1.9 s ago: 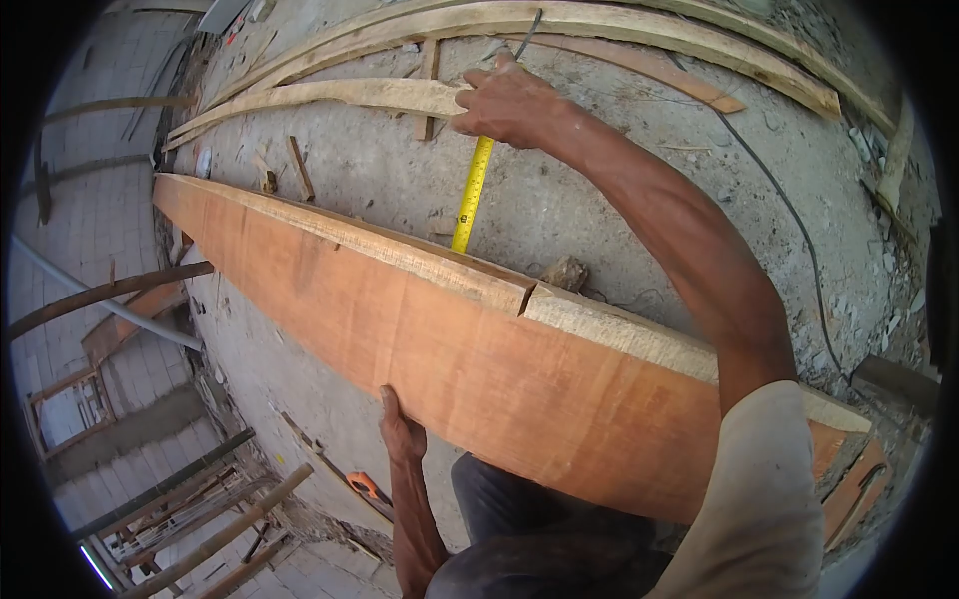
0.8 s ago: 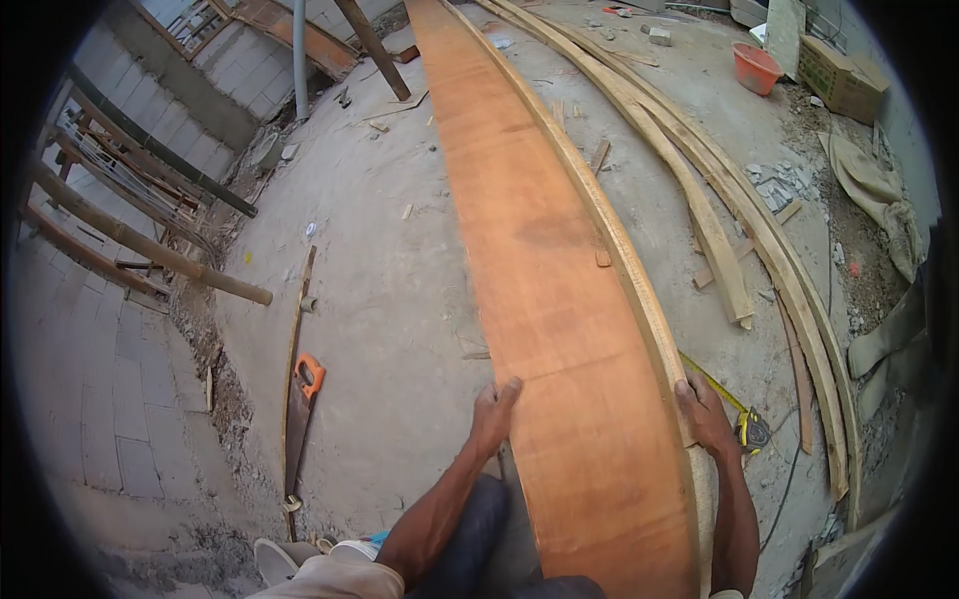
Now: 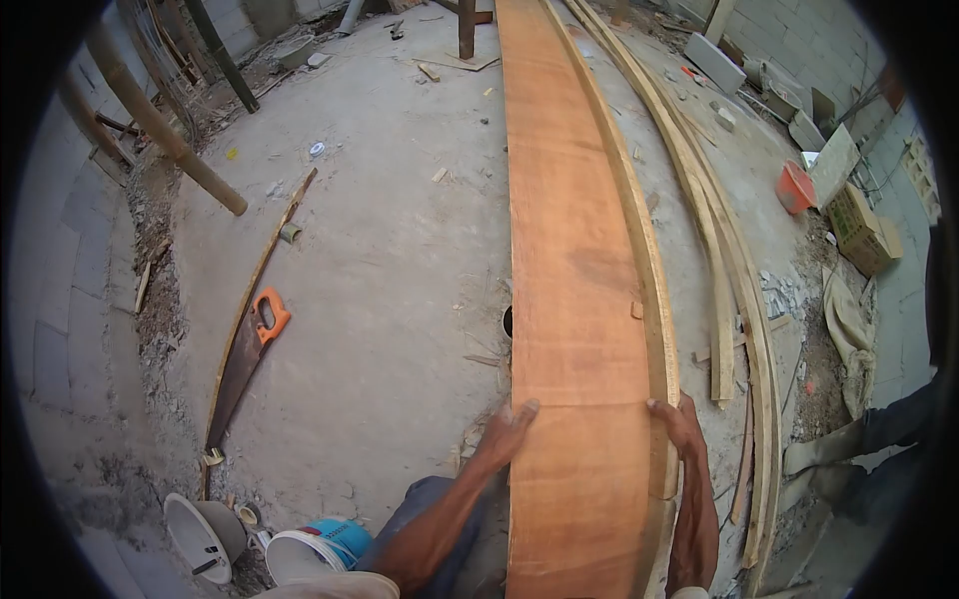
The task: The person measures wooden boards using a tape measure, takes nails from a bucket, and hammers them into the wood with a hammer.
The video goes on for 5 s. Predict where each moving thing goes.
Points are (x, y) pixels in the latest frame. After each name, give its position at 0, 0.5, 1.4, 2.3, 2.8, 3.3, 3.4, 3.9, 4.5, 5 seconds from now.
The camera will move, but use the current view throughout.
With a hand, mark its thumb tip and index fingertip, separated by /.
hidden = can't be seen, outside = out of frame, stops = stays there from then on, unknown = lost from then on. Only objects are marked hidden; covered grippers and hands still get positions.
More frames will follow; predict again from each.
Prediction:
long plywood board with timber edging: (584, 314) (597, 387) (565, 435) (560, 434) stops
yellow and black tape measure: (709, 483) (707, 473) (732, 497) (742, 436) stops
right hand: (652, 403)/(650, 389) (690, 454)/(702, 441) (729, 507)/(739, 481) (733, 442)/(728, 432) stops

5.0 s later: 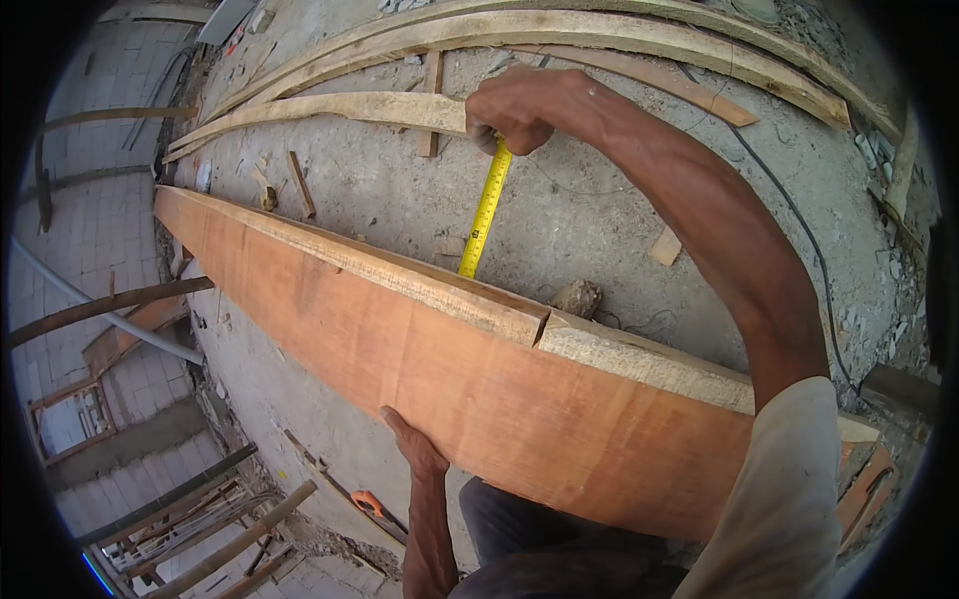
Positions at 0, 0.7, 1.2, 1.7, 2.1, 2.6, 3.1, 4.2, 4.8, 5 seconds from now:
long plywood board with timber edging: (450, 377) (451, 376) (452, 376) (451, 375) (450, 374) (449, 373) (451, 374) (401, 290) (392, 298) (394, 296)
yellow and black tape measure: (502, 135) (502, 134) (503, 134) (502, 133) (501, 131) (502, 132) (509, 134) (636, 133) stops
left hand: (384, 409)/(405, 389) (384, 408)/(406, 390) (384, 409)/(406, 383) (384, 406)/(405, 380) (383, 407)/(404, 381) (382, 406)/(403, 379) (383, 405)/(403, 380) (378, 409)/(410, 390) (377, 419)/(425, 403) (380, 417)/(424, 398)
right hand: (524, 137)/(506, 149) (525, 141)/(504, 151) (526, 139)/(502, 149) (527, 138)/(505, 148) (524, 137)/(504, 147) (526, 139)/(503, 149) (535, 141)/(507, 149) (429, 448)/(401, 432) (439, 453)/(402, 432) (440, 456)/(401, 431)

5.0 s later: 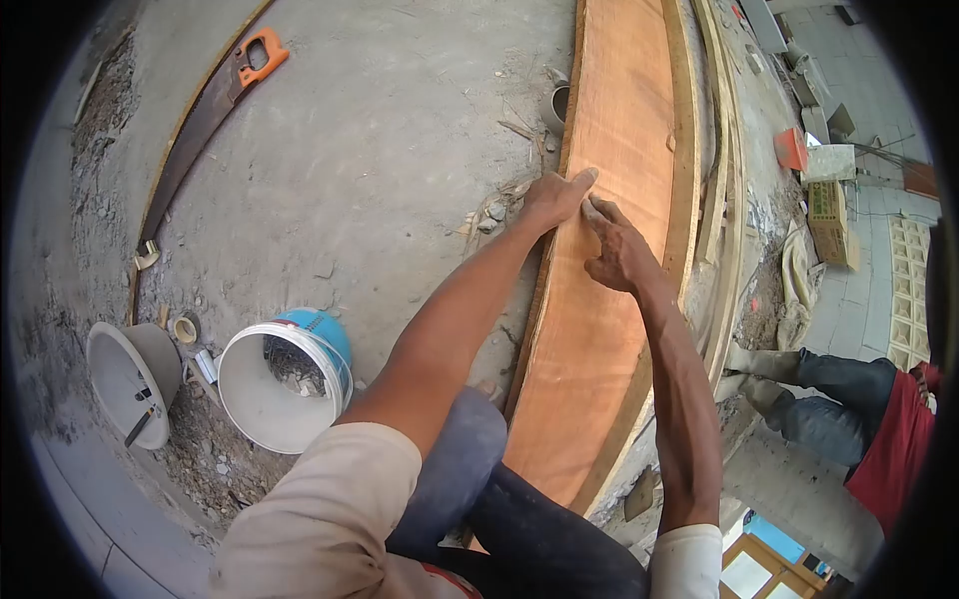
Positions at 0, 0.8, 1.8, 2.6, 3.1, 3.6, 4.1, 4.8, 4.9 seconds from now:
long plywood board with timber edging: (626, 172) (618, 173) (623, 168) (611, 215) (599, 200) stops
claw hammer with wooden handle: outside outside outside outside outside outside (473, 598) outside outside
left hand: (594, 172)/(563, 197) (497, 181)/(503, 168) (599, 180)/(604, 177) (586, 182)/(591, 180) (576, 168)/(579, 163) (583, 174)/(583, 169) (591, 192)/(597, 190) (590, 189)/(597, 187) (587, 185)/(593, 183)
right hand: (594, 257)/(590, 201) (594, 253)/(593, 203) (597, 258)/(593, 205) (627, 336)/(640, 281) outside outside (461, 597)/outside (511, 594)/(505, 584) (536, 593)/(533, 578)

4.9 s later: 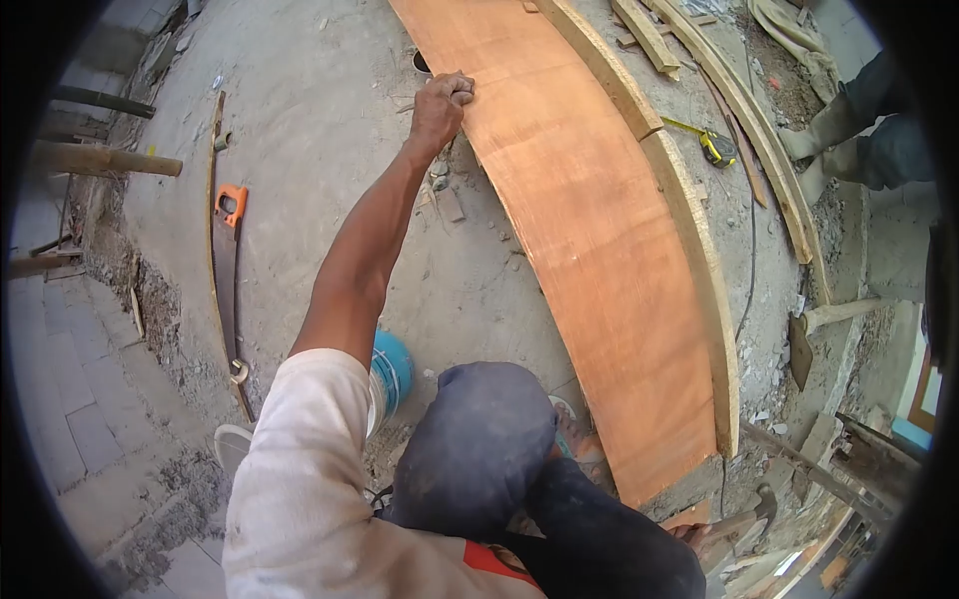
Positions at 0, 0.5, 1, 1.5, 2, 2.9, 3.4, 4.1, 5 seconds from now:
long plywood board with timber edging: (539, 97) (539, 97) (539, 97) (539, 97) (528, 85) (522, 81) (516, 74) (534, 105) (534, 105)
claw hammer with wooden handle: (734, 524) (568, 134) (507, 102) (545, 151) (532, 93) (518, 64) (502, 120) (625, 298) (633, 303)
left hand: (466, 94)/(470, 88) (467, 97)/(468, 93) (466, 97)/(467, 94) (476, 108)/(469, 92) (487, 135)/(493, 141) (486, 136)/(496, 145) (486, 137)/(493, 147) (323, 264)/(329, 266) (418, 227)/(423, 224)
right hand: (705, 523)/(701, 505) (573, 195)/(582, 200) (515, 147)/(536, 156) (543, 184)/(556, 194) (529, 149)/(545, 159) (496, 128)/(514, 139) (511, 143)/(540, 148) (612, 345)/(622, 347) (615, 348)/(625, 349)

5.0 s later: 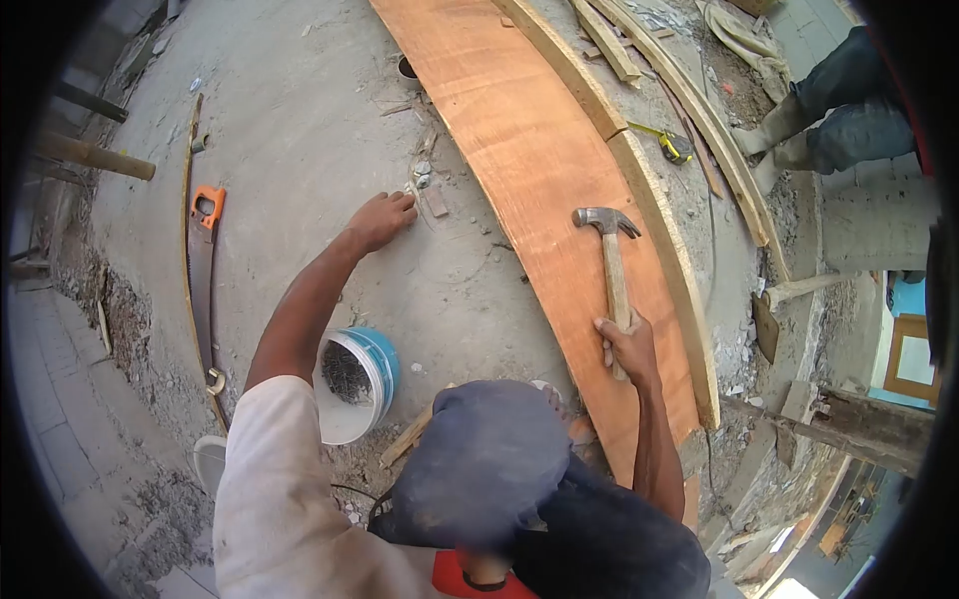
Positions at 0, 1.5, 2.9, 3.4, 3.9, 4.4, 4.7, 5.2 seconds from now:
claw hammer with wooden handle: (614, 274) (590, 254) (582, 216) (579, 302) (565, 353) (608, 430) (604, 446) (633, 413)
left hand: (403, 221)/(407, 220) (512, 199)/(509, 174) (497, 173)/(421, 156) (493, 178)/(426, 156) (332, 383)/(331, 385) (340, 364)/(340, 361) (344, 362)/(351, 358) (414, 338)/(414, 330)
right hand: (600, 321)/(607, 322) (573, 308)/(580, 311) (569, 285)/(579, 294) (551, 361)/(558, 369) (545, 410)/(549, 409) (570, 466)/(575, 452) (573, 481)/(579, 463) (601, 439)/(602, 446)

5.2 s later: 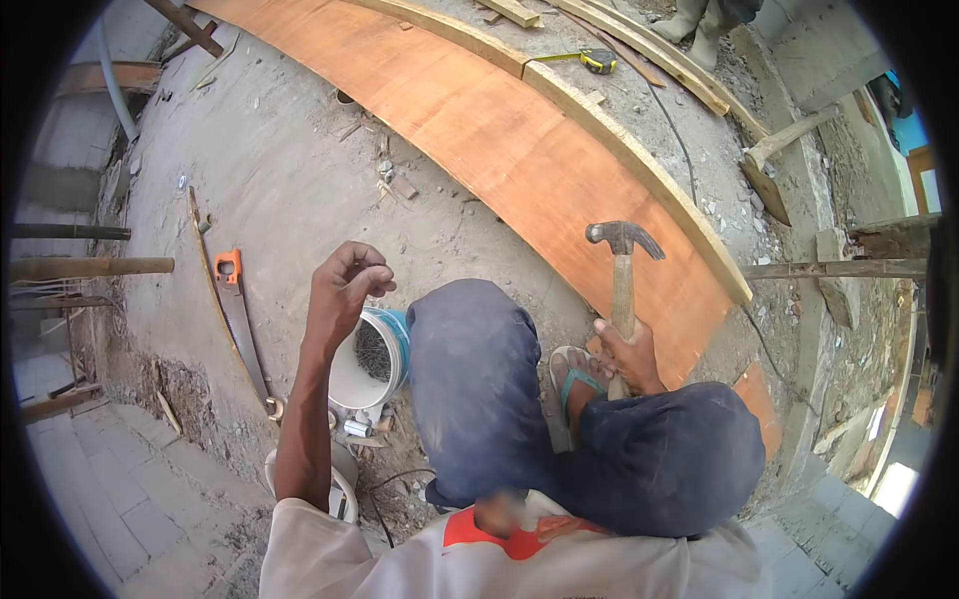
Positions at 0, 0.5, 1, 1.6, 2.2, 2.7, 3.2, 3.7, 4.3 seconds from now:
long plywood board with timber edging: (442, 93) (442, 93) (442, 93) (442, 93) (456, 110) (457, 109) (453, 93) stops
claw hammer with wooden handle: (622, 288) (632, 308) (610, 283) (598, 272) (647, 261) (654, 285) (591, 270) (642, 282) (647, 283)
small metal nail: (387, 280) (552, 227) (545, 227) (546, 233) (545, 238) (545, 238) hidden hidden hidden
left hand: (383, 269)/(383, 263) (554, 232)/(551, 214) (544, 229)/(537, 208) (541, 240)/(536, 209) (523, 212)/(513, 209) (521, 212)/(511, 210) (519, 198)/(510, 194) (341, 326)/(343, 323) (369, 349)/(365, 340)
right hand: (599, 322)/(606, 332) (610, 340)/(614, 345) (605, 312)/(607, 313) (596, 304)/(604, 298) (611, 295)/(612, 300) (604, 291)/(610, 289) (597, 292)/(610, 297) (628, 300)/(635, 307) (630, 299)/(637, 300)

